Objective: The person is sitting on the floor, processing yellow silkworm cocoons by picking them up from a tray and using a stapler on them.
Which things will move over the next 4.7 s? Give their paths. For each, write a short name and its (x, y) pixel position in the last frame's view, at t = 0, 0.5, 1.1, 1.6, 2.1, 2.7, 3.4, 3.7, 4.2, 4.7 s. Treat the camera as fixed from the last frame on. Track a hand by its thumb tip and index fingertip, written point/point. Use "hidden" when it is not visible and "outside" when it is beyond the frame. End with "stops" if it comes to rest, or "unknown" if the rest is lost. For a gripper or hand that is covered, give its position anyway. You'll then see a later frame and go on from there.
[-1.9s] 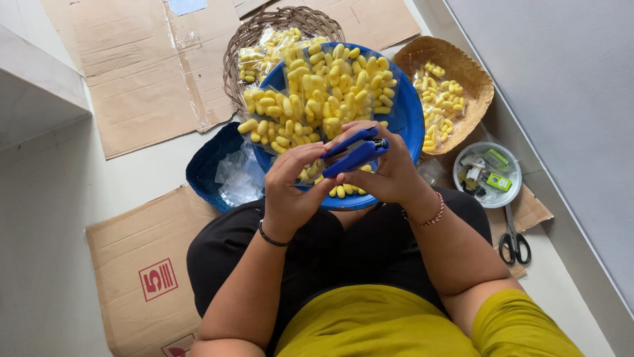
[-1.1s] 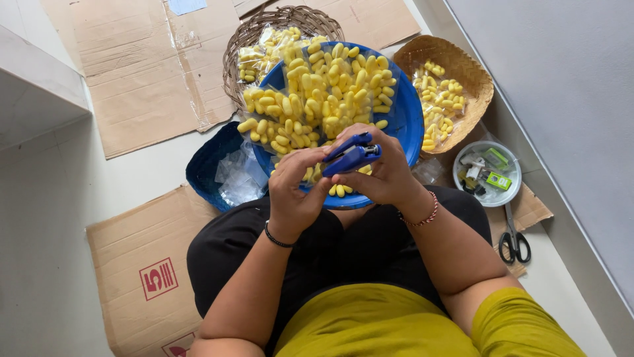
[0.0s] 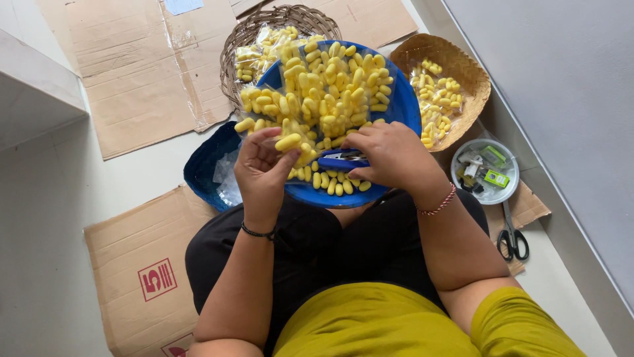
blue stapler: (342, 160) (356, 160) stops
small clear bag of yellow cocoons: (294, 145) (315, 151) (317, 166) (469, 72) (455, 96) stops
small clear bag of yellow cocoons: hidden hidden hidden (309, 134) (309, 134) (309, 134) (309, 134) (296, 142) (305, 159) (349, 178)
left hand: (300, 151)/(278, 127) (316, 155)/(293, 126) (289, 175)/(312, 128) (247, 173)/(236, 127) (255, 171)/(251, 131) (282, 163)/(281, 135) (296, 134)/(286, 119) (290, 133)/(286, 131) (288, 162)/(289, 166) (333, 180)/(334, 174)
right hand: (352, 176)/(345, 143) (324, 156)/(325, 153) (314, 181)/(318, 160) (461, 76)/(467, 74) (409, 172)/(413, 171) (402, 171)/(406, 167) (393, 162)/(396, 152) (398, 161)/(398, 150) (431, 119)/(431, 121) (341, 192)/(351, 186)

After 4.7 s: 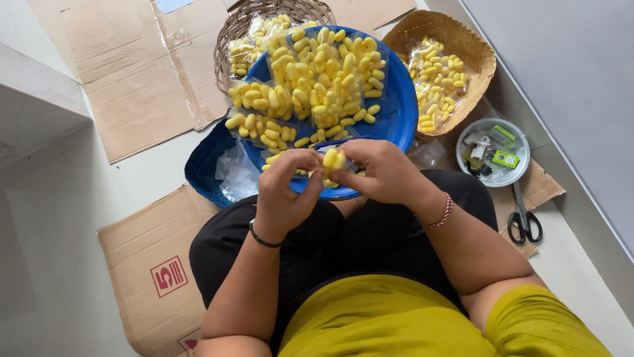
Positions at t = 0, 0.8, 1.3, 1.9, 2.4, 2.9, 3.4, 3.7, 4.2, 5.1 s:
small clear bag of yellow cocoons: (333, 164) (328, 169) (324, 174) (331, 170) (327, 173) (329, 175) (328, 176) (323, 180) (330, 176) (308, 172)
left hand: (320, 167)/(320, 161) (327, 171)/(330, 159) (315, 157)/(327, 150) (345, 180)/(332, 152) (337, 171)/(328, 165) (330, 167)/(327, 161) (331, 166)/(332, 163) (295, 155)/(334, 160) (334, 169)/(333, 162) (313, 161)/(312, 156)
right hand: (329, 179)/(340, 172) (333, 163)/(336, 179) (334, 163)/(331, 174) (340, 159)/(339, 159) (336, 170)/(339, 161) (336, 166)/(336, 168) (340, 164)/(339, 166) (340, 164)/(337, 167) (340, 162)/(341, 165) (347, 168)/(354, 140)

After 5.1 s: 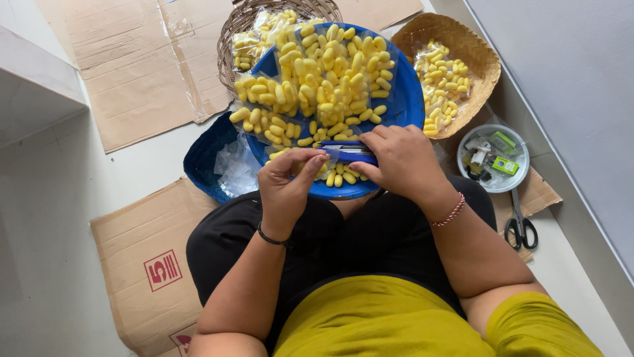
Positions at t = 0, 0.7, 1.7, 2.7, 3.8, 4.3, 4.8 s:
blue stapler: (349, 152) (395, 111) (379, 157) (380, 155) (375, 182) (376, 178) (386, 161)
small clear bag of yellow cocoons: (319, 169) (316, 166) (325, 172) (331, 171) (332, 183) (332, 182) (329, 169)
left hand: (323, 158)/(322, 152) (322, 156)/(319, 150) (339, 163)/(339, 160) (344, 167)/(344, 155) (357, 192)/(349, 166) (356, 185)/(349, 163) (340, 165)/(344, 153)
right hand: (354, 166)/(362, 138) (413, 135)/(371, 119) (349, 191)/(354, 155) (349, 185)/(357, 154) (343, 204)/(348, 169) (343, 197)/(349, 164) (352, 183)/(360, 151)

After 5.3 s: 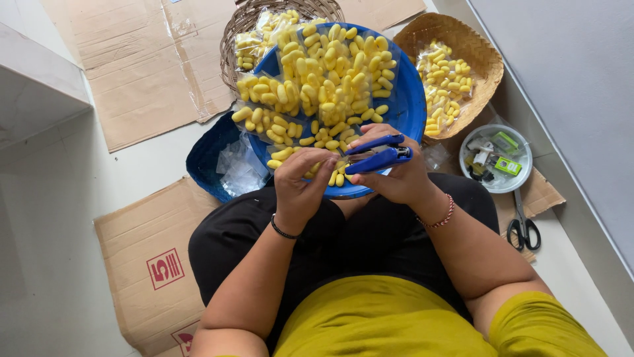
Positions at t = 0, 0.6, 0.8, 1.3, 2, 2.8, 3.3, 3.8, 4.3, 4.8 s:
blue stapler: (378, 156) (377, 156) (375, 156) (375, 157) (375, 159) (373, 167) (371, 175) (371, 161) (383, 124) (352, 149)
small clear bag of yellow cocoons: (325, 169) (327, 172) (327, 172) (327, 172) (331, 169) (332, 172) (333, 175) (332, 171) (312, 157) (314, 160)
left hand: (334, 159)/(336, 155) (341, 162)/(346, 158) (342, 162)/(347, 158) (340, 162)/(346, 158) (344, 172)/(345, 149) (362, 185)/(346, 145) (361, 183)/(347, 157) (360, 179)/(350, 146) (331, 154)/(326, 135) (315, 148)/(316, 138)
right hand: (347, 182)/(356, 149) (345, 184)/(354, 158) (347, 187)/(356, 161) (348, 184)/(356, 165) (344, 185)/(354, 158) (342, 191)/(350, 155) (340, 194)/(347, 161) (341, 183)/(349, 153) (361, 162)/(365, 127) (350, 158)/(358, 136)

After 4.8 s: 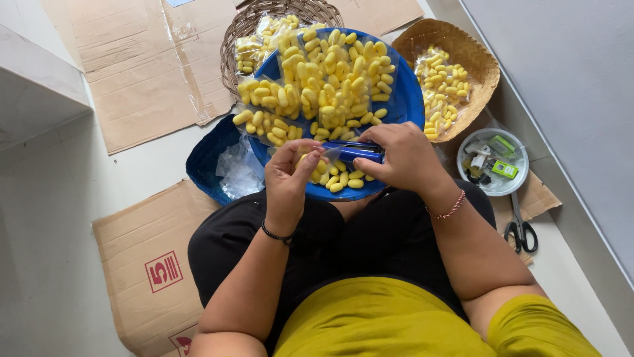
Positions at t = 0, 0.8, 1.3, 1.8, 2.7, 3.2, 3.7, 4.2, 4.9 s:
blue stapler: (354, 153) hidden hidden hidden (337, 156) stops
small clear bag of yellow cocoons: (316, 164) (335, 161) (338, 163) (340, 151) (450, 81) stops
small clear bag of yellow cocoons: hidden (363, 95) (363, 95) (363, 95) (363, 95) (363, 95) (363, 95) (376, 91) (328, 172)
left hand: (318, 152)/(319, 142) (342, 168)/(327, 134) (340, 166)/(333, 155) (342, 165)/(335, 149) (306, 157)/(306, 146) (300, 161)/(304, 153) (307, 167)/(310, 157) (316, 169)/(319, 160) (333, 173)/(328, 157)
right hand: (352, 162)/(360, 140) (353, 164)/(353, 158) (354, 159)/(354, 164) (358, 158)/(361, 151) (458, 77)/(471, 60) (485, 80)/(466, 104) (380, 97)/(375, 71) (386, 101)/(392, 99) (336, 174)/(340, 169)

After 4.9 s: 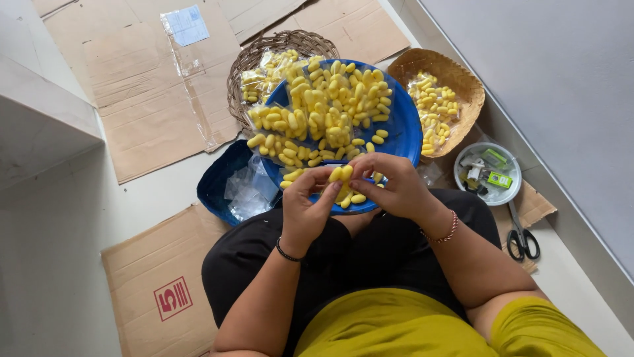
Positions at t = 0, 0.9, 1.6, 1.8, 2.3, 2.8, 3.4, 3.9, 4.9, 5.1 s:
blue stapler: (332, 167) (332, 167) (332, 167) (332, 167) (332, 167) (332, 167) (332, 167) (332, 167) (342, 172) (346, 168)
small clear bag of yellow cocoons: (342, 181) (351, 171) (341, 180) (345, 180) (345, 189) (344, 190) (349, 193) (344, 190) (328, 186) (325, 187)
left hand: (343, 184)/(338, 169) (345, 180)/(340, 176) (343, 181)/(332, 159) (341, 181)/(337, 171) (338, 183)/(337, 165) (336, 179)/(337, 176) (344, 188)/(339, 170) (345, 185)/(345, 181) (327, 176)/(329, 175) (325, 175)/(327, 173)
right hand: (347, 184)/(351, 179) (353, 170)/(359, 151) (344, 180)/(346, 177) (341, 187)/(345, 178) (348, 178)/(344, 172) (346, 187)/(354, 190) (351, 182)/(368, 194) (350, 186)/(361, 194) (343, 187)/(347, 157) (349, 180)/(348, 157)

